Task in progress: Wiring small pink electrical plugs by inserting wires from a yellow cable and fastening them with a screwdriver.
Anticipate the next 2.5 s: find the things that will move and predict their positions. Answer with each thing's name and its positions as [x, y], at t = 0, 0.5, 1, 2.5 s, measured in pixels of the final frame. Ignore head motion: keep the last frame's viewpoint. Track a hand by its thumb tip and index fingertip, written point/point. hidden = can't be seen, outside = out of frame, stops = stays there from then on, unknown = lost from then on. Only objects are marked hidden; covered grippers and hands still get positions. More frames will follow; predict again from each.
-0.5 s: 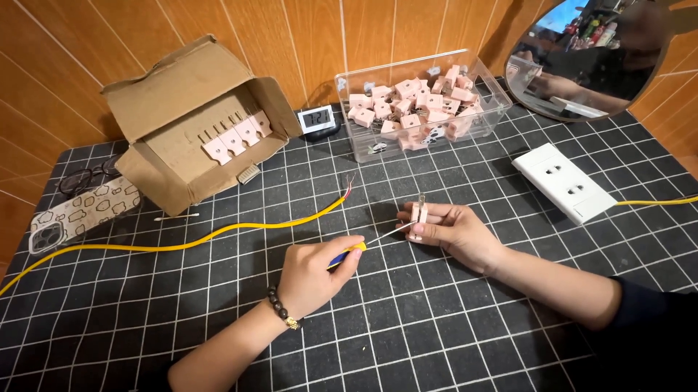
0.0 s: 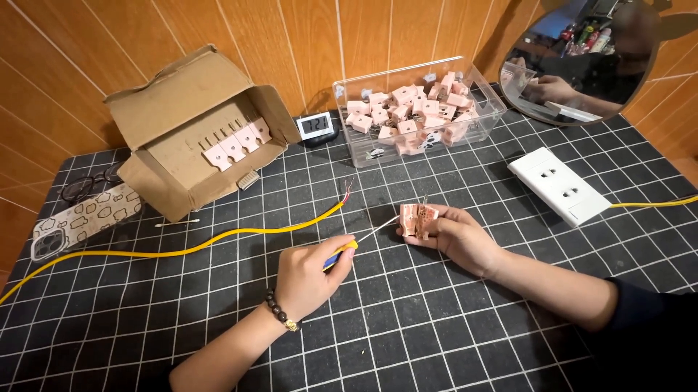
blue and yellow screwdriver: [350, 246] [356, 253] [361, 257] [355, 251]
pink plug shell half: [409, 220] [412, 222] [420, 209] [443, 198]
pink plug shell half: [428, 220] [431, 228] [445, 206] [479, 186]
left hand: [350, 249]/[354, 241] [354, 258]/[359, 247] [359, 265]/[364, 252] [353, 257]/[358, 247]
right hand: [419, 226]/[401, 208] [422, 231]/[413, 212] [428, 212]/[420, 200] [440, 232]/[439, 223]

